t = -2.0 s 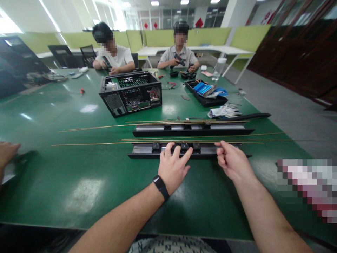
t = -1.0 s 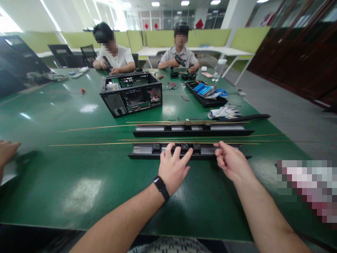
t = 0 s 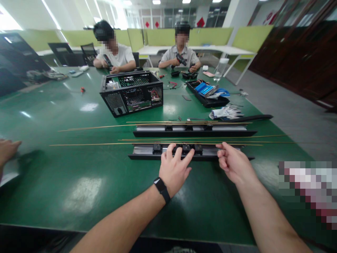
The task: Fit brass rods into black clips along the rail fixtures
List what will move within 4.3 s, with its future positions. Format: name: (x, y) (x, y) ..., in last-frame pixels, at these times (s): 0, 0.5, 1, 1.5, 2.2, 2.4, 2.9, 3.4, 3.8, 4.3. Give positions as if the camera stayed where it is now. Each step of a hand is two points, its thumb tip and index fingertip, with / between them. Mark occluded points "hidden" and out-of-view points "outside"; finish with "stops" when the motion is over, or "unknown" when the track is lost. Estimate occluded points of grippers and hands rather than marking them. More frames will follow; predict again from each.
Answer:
long thin brass rod: (157, 143) (156, 144) (154, 144) (154, 144) (155, 143) (158, 143) (155, 144) (147, 144) (145, 144) (144, 143)

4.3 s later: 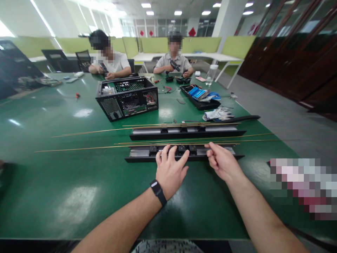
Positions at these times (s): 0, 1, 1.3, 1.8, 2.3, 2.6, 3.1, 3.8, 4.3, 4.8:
long thin brass rod: (140, 146) (154, 146) (153, 146) (158, 146) (165, 145) (167, 145) (168, 145) (166, 145) stops
left hand: (186, 167)/(189, 151) (177, 154)/(177, 143) (175, 152)/(175, 141) (174, 151)/(173, 140) (174, 151)/(173, 140) (174, 151)/(173, 140) (175, 152)/(173, 140) (176, 152)/(174, 140) (177, 152)/(177, 142) (178, 153)/(178, 142)
right hand: (209, 142)/(206, 145) (218, 143)/(217, 144) (215, 142)/(212, 144) (216, 143)/(214, 144) (220, 143)/(218, 144) (218, 143)/(216, 144) (216, 142)/(214, 144) (214, 143)/(211, 145) stops

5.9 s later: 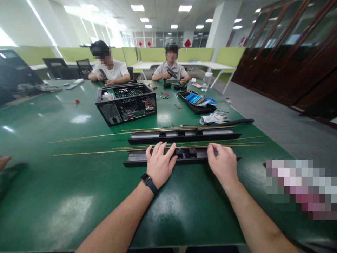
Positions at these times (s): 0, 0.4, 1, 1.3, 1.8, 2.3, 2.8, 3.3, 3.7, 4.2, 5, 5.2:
long thin brass rod: (160, 149) (158, 149) (157, 149) (155, 149) (155, 149) (156, 149) (160, 149) (159, 150) (156, 149) (152, 149) (145, 150) (147, 150)
right hand: (210, 147)/(208, 145) (207, 148)/(207, 146) (206, 148)/(205, 146) (203, 149)/(203, 146) (206, 148)/(205, 146) (208, 148)/(207, 146) (212, 147)/(211, 147) (206, 148)/(206, 146) (208, 148)/(208, 146) (208, 148)/(207, 146) (203, 150)/(202, 146) (206, 149)/(204, 146)

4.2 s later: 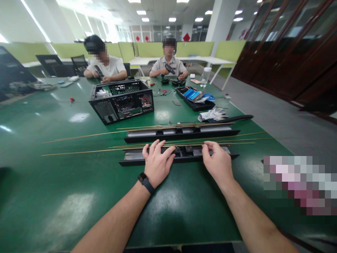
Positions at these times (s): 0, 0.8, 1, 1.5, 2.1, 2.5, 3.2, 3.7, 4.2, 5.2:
long thin brass rod: (148, 148) (141, 149) (143, 148) (146, 148) (145, 148) (146, 148) (144, 148) (149, 148) stops

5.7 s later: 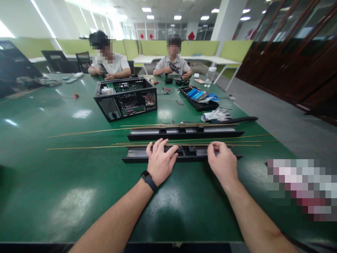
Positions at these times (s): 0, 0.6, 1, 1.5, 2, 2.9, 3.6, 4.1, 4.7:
right hand: (210, 146)/(210, 144) (206, 147)/(206, 144) (214, 144)/(214, 145) (215, 144)/(214, 144) (213, 145)/(212, 144) (212, 145)/(212, 144) (211, 145)/(211, 145) (210, 146)/(210, 144) (210, 138)/(212, 145)

